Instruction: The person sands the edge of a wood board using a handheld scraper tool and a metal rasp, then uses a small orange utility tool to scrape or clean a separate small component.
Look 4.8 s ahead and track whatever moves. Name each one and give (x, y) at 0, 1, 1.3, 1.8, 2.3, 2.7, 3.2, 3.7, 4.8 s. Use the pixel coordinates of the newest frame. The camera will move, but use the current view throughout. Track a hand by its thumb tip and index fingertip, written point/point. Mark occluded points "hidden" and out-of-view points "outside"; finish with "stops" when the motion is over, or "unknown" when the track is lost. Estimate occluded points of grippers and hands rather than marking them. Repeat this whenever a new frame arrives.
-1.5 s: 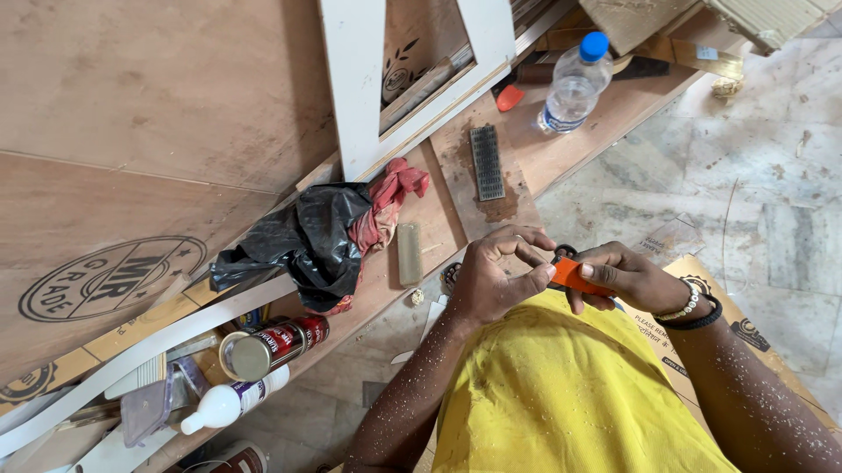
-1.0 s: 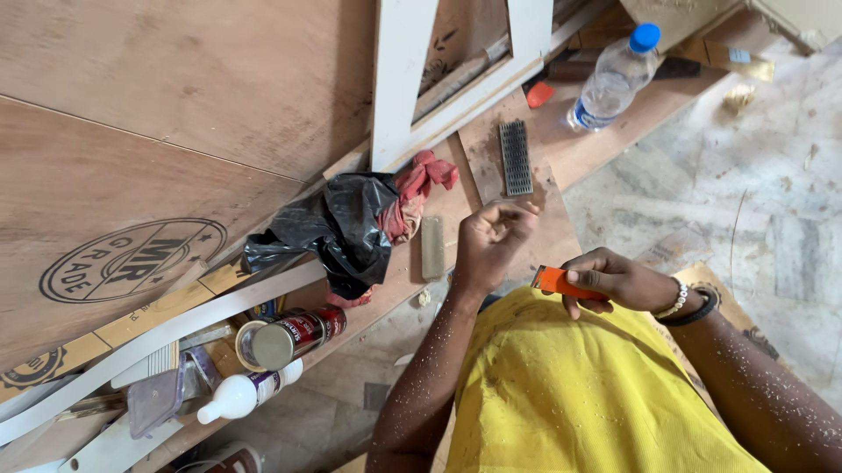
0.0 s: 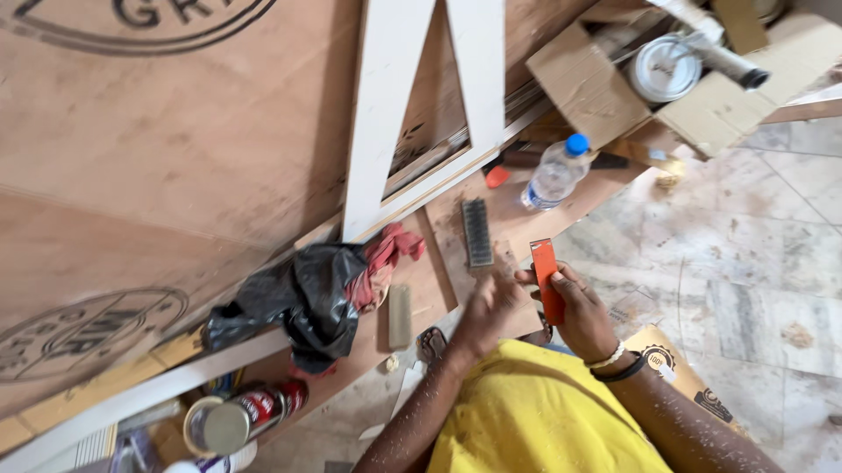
orange flat scraper blade: (549, 281) (577, 276) (577, 274) (567, 277) (587, 298) (609, 296) (610, 300) (603, 303) (605, 305)
left hand: (519, 286)/(523, 272) (581, 287)/(574, 284) (582, 285)/(578, 284) (573, 287)/(567, 284) (595, 311)/(587, 309) (610, 314)/(606, 310) (611, 318)/(611, 313) (601, 314)/(611, 317) (596, 306)/(620, 316)
right hand: (557, 277)/(535, 267) (730, 425)/(752, 405) (745, 424)/(777, 395) (731, 399)/(772, 354) (647, 299)/(636, 244) (634, 301)/(625, 249) (635, 303)/(620, 254) (634, 297)/(615, 252) (614, 289)/(623, 237)

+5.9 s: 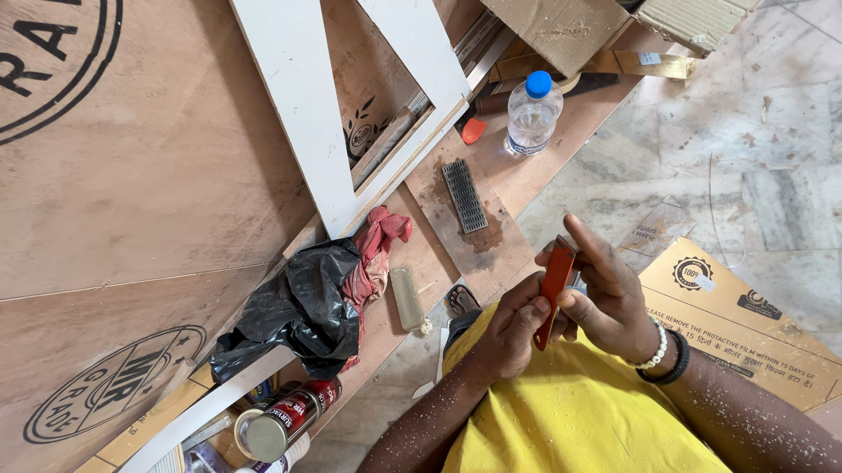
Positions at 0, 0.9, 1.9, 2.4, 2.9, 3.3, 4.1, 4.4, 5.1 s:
orange flat scraper blade: (553, 292) (552, 285) (559, 297) (563, 289) (565, 291) (567, 295) (563, 301) (571, 294) (558, 290)
left hand: (541, 297)/(571, 301) (543, 300)/(565, 296) (553, 311)/(554, 267) (568, 326)/(545, 248) (571, 326)/(545, 246) (573, 327)/(545, 246) (559, 309)/(548, 246) (544, 300)/(542, 246) (554, 305)/(560, 263)
right hand: (564, 298)/(573, 219) (568, 287)/(568, 235) (568, 298)/(552, 295) (569, 274)/(550, 292) (572, 270)/(544, 281) (570, 273)/(540, 281) (566, 279)/(541, 270) (574, 276)/(551, 265) (568, 301)/(557, 283)

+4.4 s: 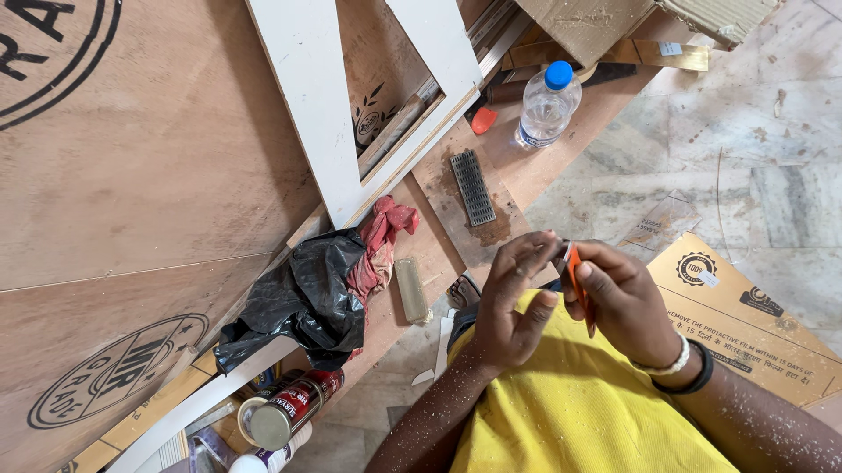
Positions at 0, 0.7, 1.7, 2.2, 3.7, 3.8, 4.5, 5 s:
orange flat scraper blade: (579, 286) (567, 282) (563, 284) (572, 268) (575, 293) stops
left hand: (553, 292)/(553, 237) (564, 298)/(571, 255) (554, 288)/(552, 277) (538, 283)/(538, 277) (570, 277)/(583, 260) (566, 274)/(580, 260) (579, 297)/(581, 266) (564, 288)/(572, 263)
right hand: (583, 268)/(559, 257) (575, 293)/(565, 275) (550, 299)/(544, 286) (575, 276)/(561, 272) (577, 289)/(553, 291) (576, 291)/(550, 291) (578, 300)/(550, 299) (588, 288)/(549, 294)

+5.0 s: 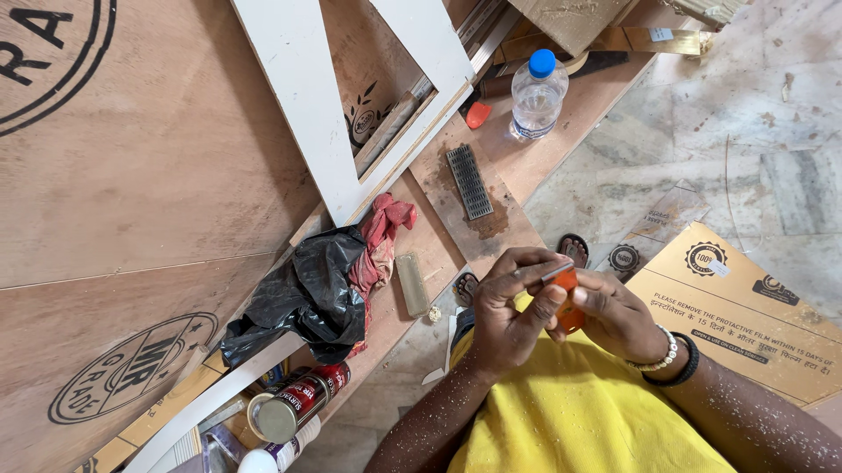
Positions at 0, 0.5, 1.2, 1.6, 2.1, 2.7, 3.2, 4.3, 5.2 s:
orange flat scraper blade: (566, 296) (557, 299) (547, 290) (522, 288) (482, 241) (462, 229) (460, 231) (458, 214) hidden
left hand: (558, 290)/(568, 265) (544, 285)/(545, 277) (524, 280)/(523, 265) (490, 287)/(490, 276) (460, 245)/(431, 202) (463, 238)/(433, 192) (459, 247)/(431, 185) (464, 258)/(438, 193) (465, 253)/(438, 192)
right hand: (585, 289)/(547, 296) (574, 285)/(543, 306) (563, 289)/(540, 283) (543, 278)/(531, 303) (483, 252)/(478, 232) (464, 241)/(460, 226) (461, 242)/(458, 230) (458, 218)/(457, 209) (467, 230)/(469, 229)

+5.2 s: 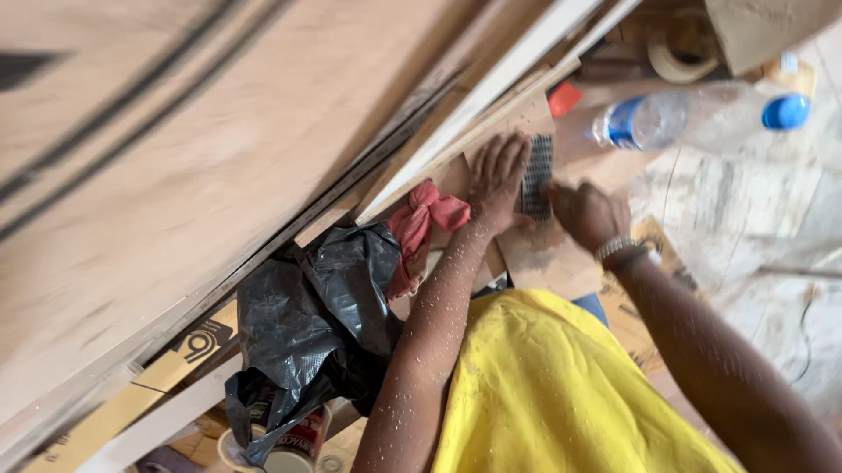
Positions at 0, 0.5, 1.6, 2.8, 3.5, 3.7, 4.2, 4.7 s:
orange flat scraper blade: hidden hidden hidden (560, 205) (536, 180) (533, 179) (531, 181) (534, 174)
right hand: (552, 195)/(550, 192) (555, 191)/(554, 183) (550, 174)/(547, 162) (577, 183)/(551, 184) (540, 188)/(532, 170) (536, 187)/(532, 169) (538, 186)/(531, 173) (537, 189)/(528, 174)

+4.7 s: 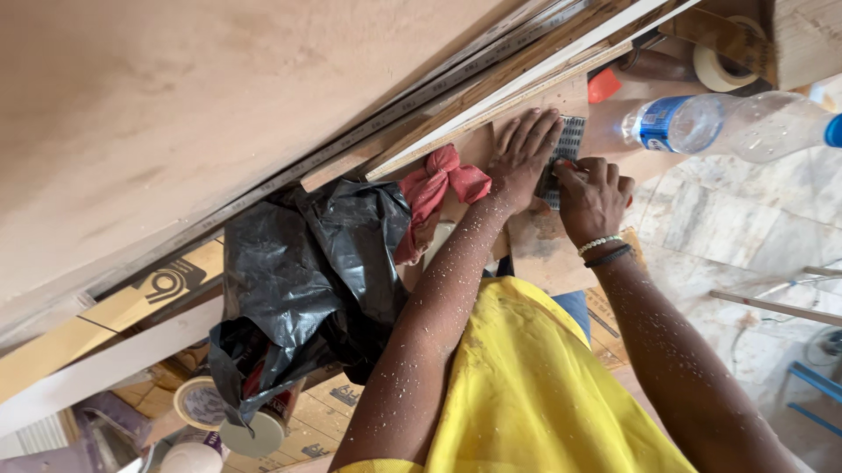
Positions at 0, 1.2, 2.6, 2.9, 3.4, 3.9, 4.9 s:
right hand: (563, 183)/(556, 166) (558, 180)/(555, 166) (571, 142)/(568, 127) (557, 191)/(556, 172) (556, 200)/(557, 183) (557, 212)/(555, 191) (554, 175)/(552, 163)

